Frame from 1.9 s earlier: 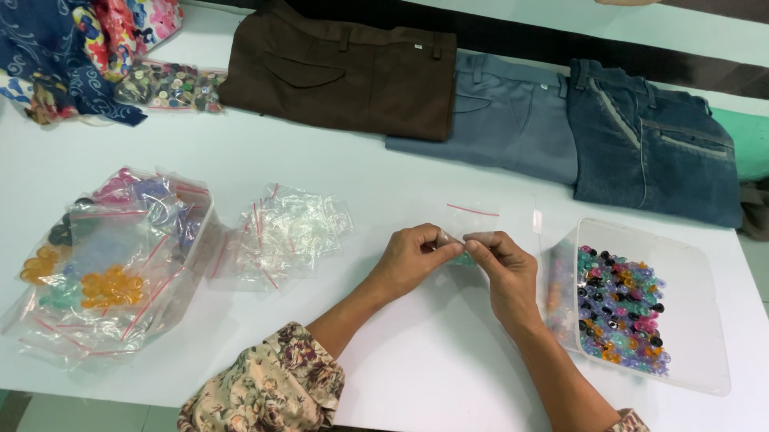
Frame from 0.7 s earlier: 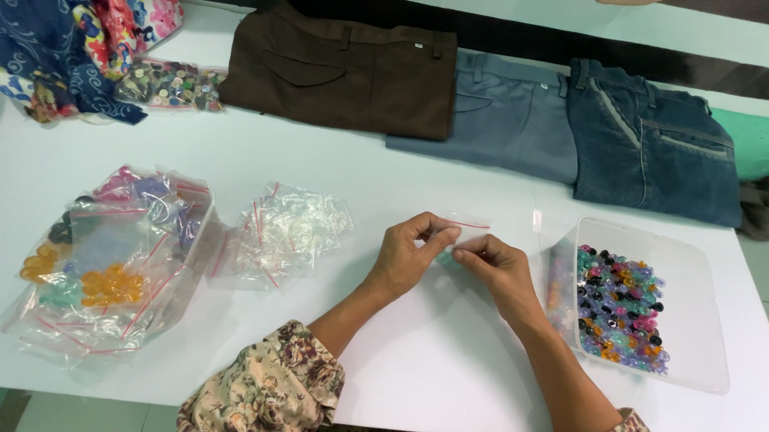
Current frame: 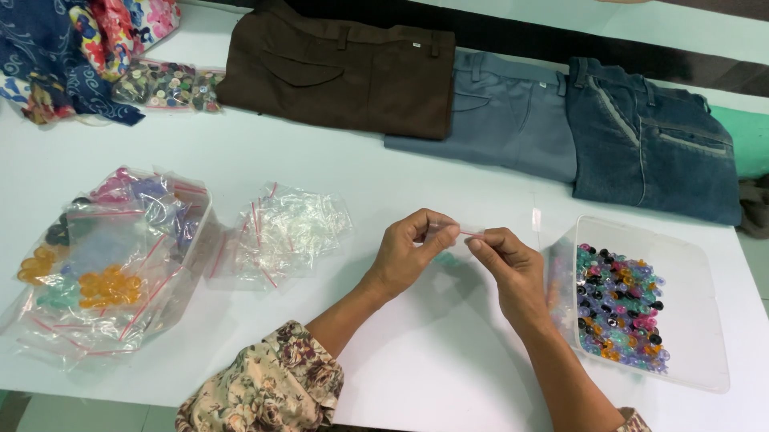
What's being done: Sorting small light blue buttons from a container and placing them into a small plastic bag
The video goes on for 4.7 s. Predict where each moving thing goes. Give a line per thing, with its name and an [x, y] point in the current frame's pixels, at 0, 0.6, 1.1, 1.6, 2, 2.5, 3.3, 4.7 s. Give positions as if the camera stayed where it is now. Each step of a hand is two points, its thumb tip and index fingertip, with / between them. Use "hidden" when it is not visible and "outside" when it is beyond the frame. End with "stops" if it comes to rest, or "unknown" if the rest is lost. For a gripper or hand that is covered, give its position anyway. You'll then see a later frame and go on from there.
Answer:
small zip bag of teal buttons: [457, 246] [460, 252] [457, 248] [402, 290] [291, 279] [130, 204] [164, 224] [164, 224]
left hand: [457, 228]/[456, 231] [460, 234]/[464, 242] [451, 228]/[457, 231] [369, 277]/[363, 276] [170, 310]/[161, 281] [109, 248]/[70, 216] [127, 276]/[110, 248] [575, 304]/[575, 304]
right hand: [472, 241]/[467, 243] [476, 240]/[468, 249] [463, 251]/[458, 252] [418, 271]/[409, 266] [298, 293]/[292, 252] [131, 204]/[114, 149] [195, 207]/[163, 203] [682, 339]/[642, 304]

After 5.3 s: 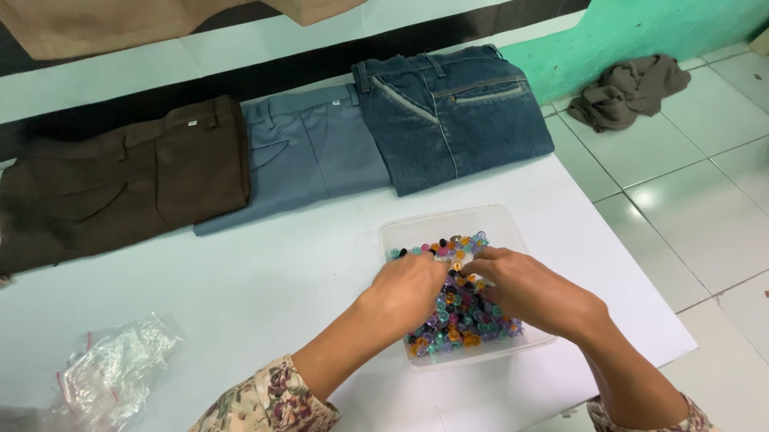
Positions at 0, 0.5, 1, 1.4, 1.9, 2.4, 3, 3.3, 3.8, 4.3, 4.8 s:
light blue button: hidden hidden hidden hidden hidden hidden hidden [283, 382] [299, 382] [295, 386] [292, 390]
light blue button: hidden hidden hidden hidden hidden hidden hidden [328, 368] [310, 380] [314, 377] [318, 374]
left hand: [419, 292]/[422, 292] [435, 277]/[433, 278] [386, 303]/[385, 291] [290, 365]/[290, 353] [322, 342]/[327, 325] [406, 280]/[411, 281] [381, 303]/[382, 295] [287, 385]/[286, 376] [308, 391]/[302, 367] [389, 341]/[387, 334] [412, 306]/[414, 304]
right hand: [494, 290]/[466, 274] [468, 292]/[465, 289] [421, 299]/[416, 293] [316, 357]/[310, 352] [356, 330]/[352, 324] [440, 295]/[436, 289] [413, 289]/[405, 280] [323, 383]/[309, 375] [311, 390]/[301, 379] [429, 287]/[425, 280] [453, 289]/[440, 283]

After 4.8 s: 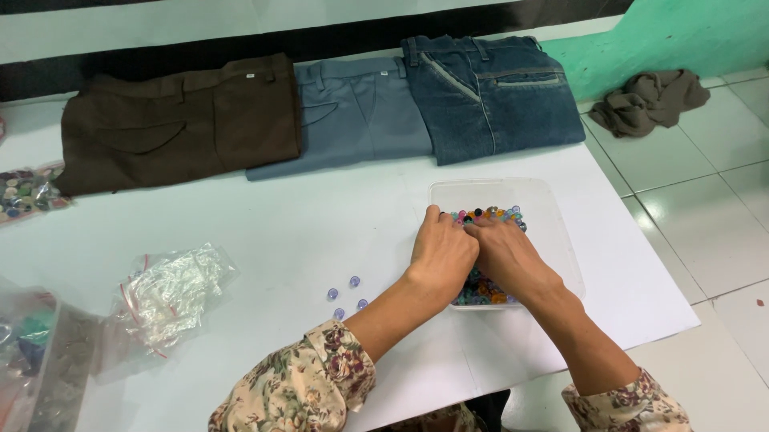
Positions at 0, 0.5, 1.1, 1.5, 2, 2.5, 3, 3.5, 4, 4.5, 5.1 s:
left hand: [450, 257]/[452, 256] [431, 260]/[426, 251] [344, 343]/[336, 346] [371, 320]/[371, 313] [452, 268]/[450, 269] [440, 258]/[446, 257] [342, 368]/[333, 367] [361, 360]/[350, 350] [451, 278]/[451, 274] [449, 259]/[452, 262] [337, 271]/[332, 265]
right hand: [484, 251]/[472, 244] [471, 227]/[465, 219] [361, 342]/[354, 334] [420, 316]/[411, 302] [485, 284]/[476, 272] [472, 266]/[473, 254] [377, 360]/[374, 348] [400, 362]/[397, 345] [484, 293]/[477, 287] [476, 291]/[475, 285] [368, 278]/[366, 268]

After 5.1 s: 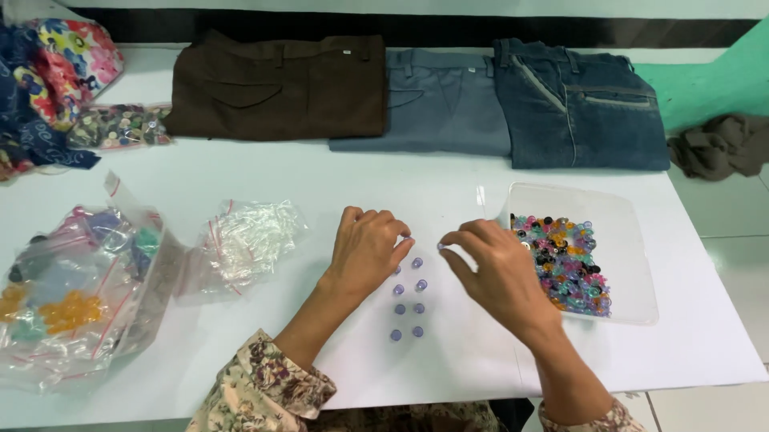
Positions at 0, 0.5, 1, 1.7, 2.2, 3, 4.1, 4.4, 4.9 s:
small clear zip bag with red seal: hidden hidden hidden [210, 299] [305, 244] [382, 237] [377, 234] [369, 225] [378, 233]
light blue button: [441, 246] [423, 251] [408, 256] [408, 256] [408, 256] [408, 256] [408, 256] [409, 250] [409, 241]
left hand: [408, 243]/[403, 237] [395, 254]/[385, 248] [271, 289]/[266, 276] [220, 316]/[224, 324] [293, 220]/[319, 204] [389, 228]/[384, 233] [392, 248]/[393, 215] [383, 238]/[380, 202] [395, 251]/[391, 206]
right hand: [444, 253]/[444, 243] [411, 253]/[409, 245] [290, 251]/[284, 241] [232, 255]/[219, 256] [353, 258]/[332, 254] [385, 261]/[391, 239] [403, 247]/[397, 229] [405, 254]/[400, 239] [410, 248]/[406, 237]

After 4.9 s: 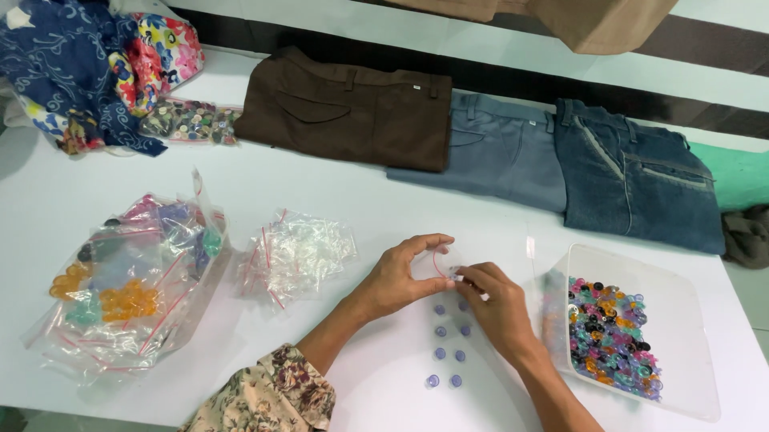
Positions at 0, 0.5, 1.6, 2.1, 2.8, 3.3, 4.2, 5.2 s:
small clear zip bag with red seal: [436, 265] [442, 274] [431, 258] [441, 276] [417, 241] [433, 259] [433, 260] [446, 284]
light blue button: [440, 310] [440, 310] [454, 285] [469, 279] hidden hidden hidden hidden
light blue button: [463, 306] [463, 306] [460, 286] [476, 278] hidden hidden hidden hidden
light blue button: [440, 331] [440, 331] [440, 331] [440, 331] [440, 331] [461, 289] hidden hidden
light blue button: [465, 330] [465, 330] [465, 330] [465, 330] [466, 325] [467, 288] hidden hidden
light blue button: [440, 353] [440, 353] [440, 353] [440, 353] [440, 353] [440, 353] [440, 353] [473, 288]
light blue button: [460, 355] [460, 355] [460, 355] [460, 355] [460, 355] [460, 355] [460, 355] [479, 288]
left hand: [453, 287]/[452, 240] [458, 298]/[461, 253] [447, 281]/[447, 233] [457, 302]/[460, 255] [437, 259]/[434, 216] [449, 283]/[450, 238] [448, 284]/[452, 240] [460, 309]/[469, 265]
right hand: [458, 284]/[455, 272] [473, 279]/[475, 260] [456, 292]/[449, 278] [470, 278]/[470, 259] [447, 335]/[443, 311] [461, 297]/[457, 284] [462, 313]/[458, 302] [474, 297]/[470, 280]

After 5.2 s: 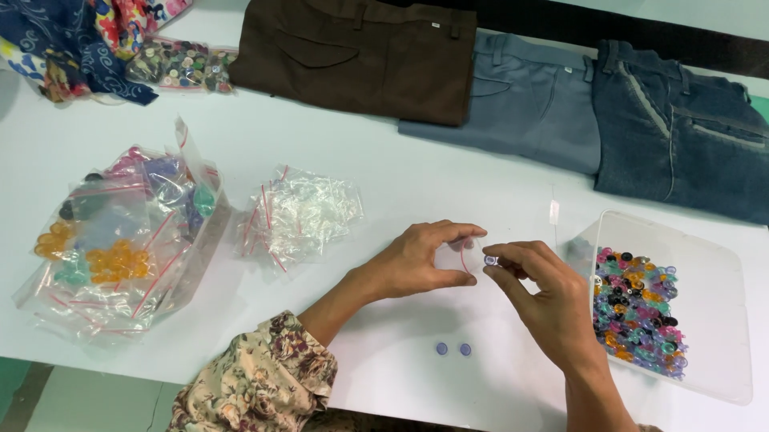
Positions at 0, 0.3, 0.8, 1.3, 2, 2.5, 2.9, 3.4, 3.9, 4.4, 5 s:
small clear zip bag with red seal: [459, 256] [459, 257] [442, 226] [442, 228] [463, 267] [456, 252] [457, 257] [501, 238] [501, 252] [500, 238] [496, 232]
light blue button: [441, 348] [441, 348] [441, 348] [444, 349] [499, 274] hidden hidden hidden hidden hidden hidden
light blue button: [465, 349] [465, 349] [465, 349] [482, 320] [507, 275] hidden hidden hidden hidden hidden hidden
left hand: [473, 284]/[486, 236] [473, 285]/[485, 236] [458, 252]/[464, 204] [459, 253]/[465, 207] [480, 296]/[496, 247] [463, 248]/[495, 235] [459, 233]/[505, 230] [480, 267]/[480, 250] [486, 279]/[485, 268] [482, 246]/[476, 252] [482, 247]/[477, 250]
right hand: [490, 271]/[486, 253] [493, 269]/[491, 247] [466, 335]/[460, 303] [440, 355]/[432, 358] [494, 280]/[492, 262] [517, 264]/[521, 238] [462, 272]/[465, 262] [492, 252]/[492, 249] [484, 257]/[488, 258] [489, 245]/[486, 251] [495, 247]/[494, 260]

